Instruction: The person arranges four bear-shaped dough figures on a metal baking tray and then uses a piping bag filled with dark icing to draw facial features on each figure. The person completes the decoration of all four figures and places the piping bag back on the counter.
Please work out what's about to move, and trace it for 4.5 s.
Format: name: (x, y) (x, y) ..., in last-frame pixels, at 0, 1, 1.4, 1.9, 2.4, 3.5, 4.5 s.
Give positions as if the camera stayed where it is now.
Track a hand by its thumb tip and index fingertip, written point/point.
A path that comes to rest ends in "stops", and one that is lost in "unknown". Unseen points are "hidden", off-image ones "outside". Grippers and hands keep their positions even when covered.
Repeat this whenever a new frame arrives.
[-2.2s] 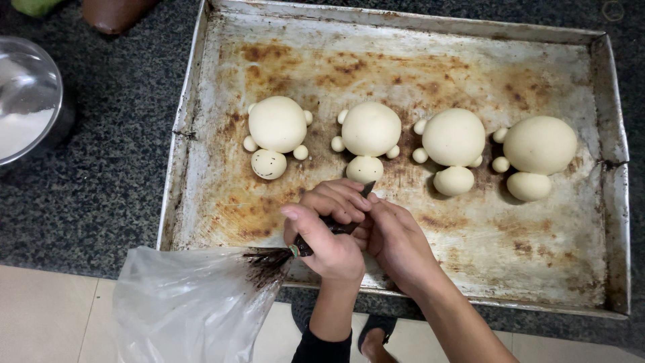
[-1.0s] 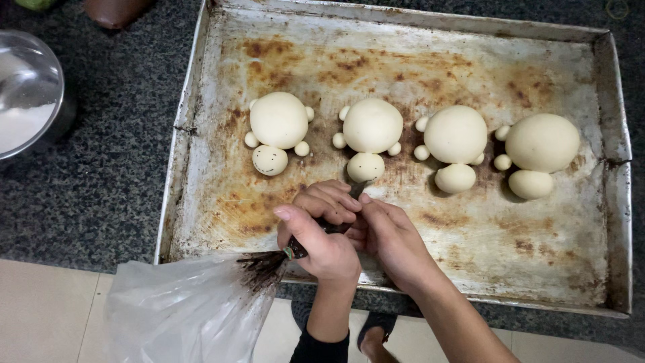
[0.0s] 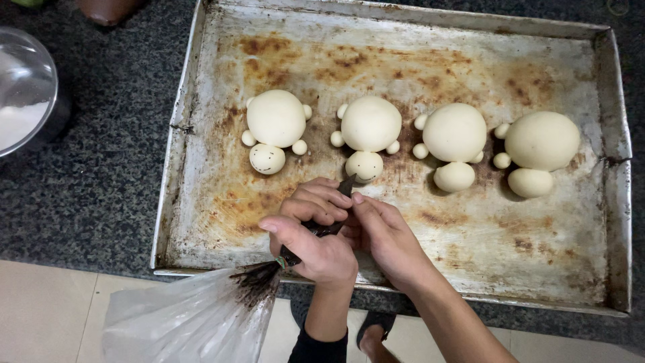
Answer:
clear piping bag of dark icing: (290, 256) (285, 225) (288, 221) (279, 232) (309, 235) (321, 231) (401, 354)
left hand: (267, 230)/(324, 219) (268, 195)/(323, 197) (271, 186)/(326, 193) (258, 202)/(315, 201) (301, 199)/(351, 204) (321, 194)/(360, 199) (367, 322)/(427, 312)
right hand: (359, 199)/(339, 213) (358, 183)/(333, 183) (358, 183)/(333, 181) (355, 185)/(331, 190) (370, 192)/(346, 192) (369, 195)/(343, 194) (545, 240)/(504, 237)

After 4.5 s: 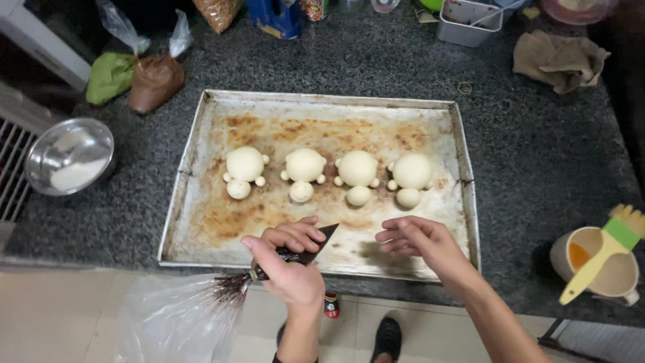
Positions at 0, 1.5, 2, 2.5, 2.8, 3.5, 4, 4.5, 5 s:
clear piping bag of dark icing: (270, 265) (331, 251) (333, 246) (334, 245) (330, 253) (339, 243) (340, 241) (322, 252) (328, 245)
left hand: (246, 242)/(291, 245) (320, 218)/(349, 216) (323, 213)/(350, 213) (324, 208)/(352, 211) (320, 218)/(352, 217) (333, 207)/(360, 211) (333, 203)/(359, 210) (313, 219)/(347, 219) (320, 212)/(350, 215)
right hand: (403, 221)/(386, 226) (364, 211)/(350, 218) (364, 211)/(351, 217) (364, 211)/(350, 218) (369, 213)/(355, 220) (371, 210)/(358, 218) (370, 210)/(358, 217) (371, 217)/(353, 228) (370, 216)/(355, 221)

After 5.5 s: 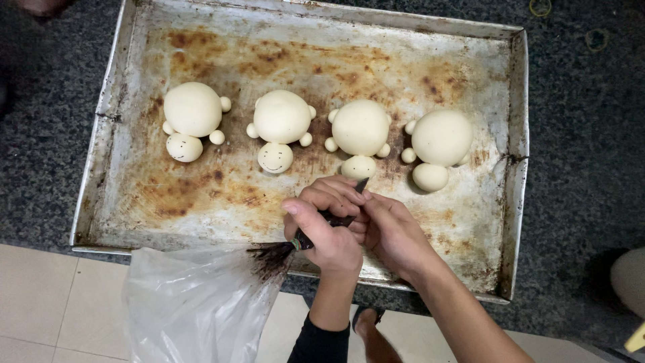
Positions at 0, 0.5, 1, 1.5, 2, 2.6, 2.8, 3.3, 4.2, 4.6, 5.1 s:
clear piping bag of dark icing: (304, 239) (304, 240) (299, 244) (306, 236) (301, 240) (297, 241) (295, 242) (291, 242) (290, 225) stops
left hand: (289, 208)/(337, 211) (287, 209)/(334, 213) (283, 213)/(330, 215) (289, 205)/(335, 210) (281, 208)/(330, 213) (278, 210)/(322, 212) (275, 212)/(321, 212) (270, 214)/(318, 210) (272, 191)/(325, 194) (276, 183)/(329, 191) (274, 186)/(328, 192)
right hand: (367, 193)/(345, 203) (365, 196)/(347, 203) (365, 194)/(343, 206) (366, 194)/(345, 201) (362, 195)/(343, 207) (358, 194)/(340, 208) (357, 193)/(339, 206) (354, 192)/(333, 204) (354, 186)/(330, 188) stops

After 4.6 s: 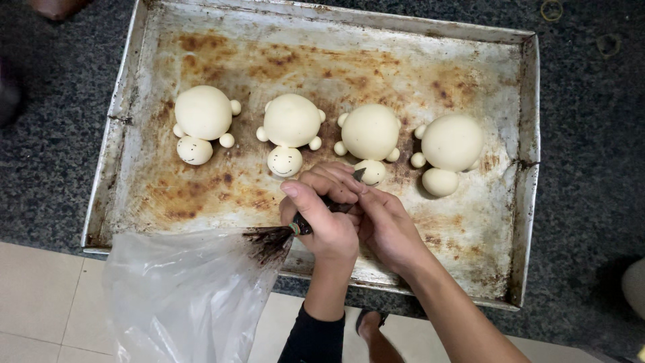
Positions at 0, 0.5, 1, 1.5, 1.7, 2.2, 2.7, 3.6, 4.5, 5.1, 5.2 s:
clear piping bag of dark icing: (302, 225) (302, 226) (321, 231) (333, 222) (334, 219) (330, 222) (291, 288) (401, 275) (400, 251) stops
left hand: (287, 189)/(339, 197) (285, 192)/(337, 198) (317, 194)/(360, 203) (338, 180)/(367, 195) (338, 177)/(368, 195) (331, 182)/(366, 198) (268, 262)/(329, 250) (415, 256)/(447, 242) (417, 224)/(447, 226) (416, 217)/(447, 223) (414, 216)/(446, 222)
right hand: (363, 191)/(338, 194) (362, 191)/(336, 193) (371, 198)/(347, 198) (372, 197)/(346, 193) (373, 195)/(345, 190) (371, 197)/(344, 193) (392, 218)/(359, 223) (451, 213)/(423, 214) (440, 210)/(419, 217) (439, 209)/(414, 214) (438, 209)/(414, 214)

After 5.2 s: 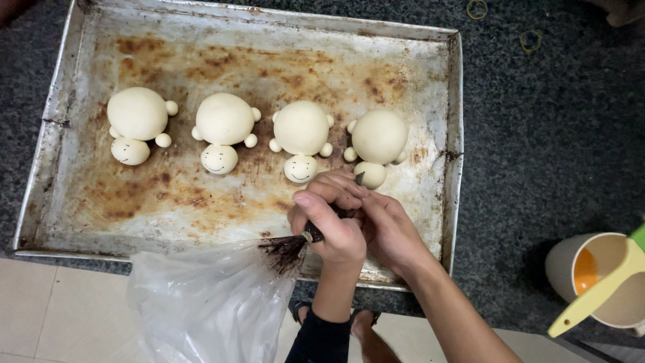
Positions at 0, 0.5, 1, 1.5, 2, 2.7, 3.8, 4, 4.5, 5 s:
clear piping bag of dark icing: (314, 232) (317, 236) (322, 232) (321, 230) (295, 238) (307, 227) (300, 228) (298, 227) (294, 227) (287, 233)
left hand: (301, 197)/(346, 204) (307, 201)/(352, 206) (312, 194)/(358, 204) (310, 194)/(356, 203) (282, 205)/(330, 212) (295, 191)/(341, 204) (286, 193)/(331, 204) (282, 194)/(328, 203) (279, 193)/(325, 201) (269, 201)/(318, 202)
right hand: (365, 195)/(343, 201) (375, 197)/(356, 199) (375, 197)/(352, 191) (375, 197)/(350, 192) (366, 201)/(345, 205) (369, 195)/(347, 201) (361, 193)/(338, 203) stops

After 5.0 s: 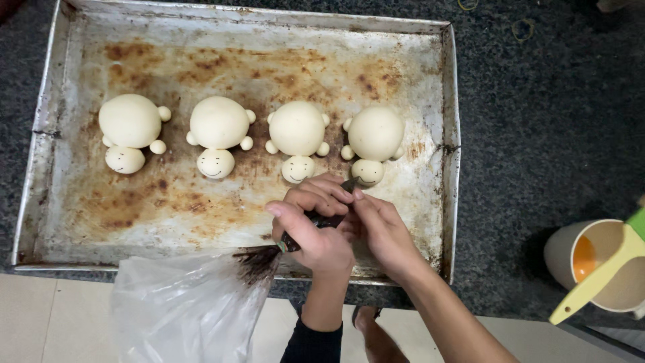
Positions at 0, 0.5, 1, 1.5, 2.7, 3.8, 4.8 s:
clear piping bag of dark icing: (291, 241) (298, 216) (301, 209) (300, 211) (323, 213) (17, 297) outside
left hand: (273, 210)/(322, 209) (284, 183)/(333, 194) (290, 171)/(336, 189) (289, 174)/(335, 191) (321, 171)/(359, 195) outside/(2, 290) outside
right hand: (358, 193)/(338, 206) (361, 186)/(336, 184) (363, 185)/(338, 189) (361, 184)/(336, 191) (372, 192)/(351, 197) (242, 253)/(241, 229) (150, 238)/(146, 280)

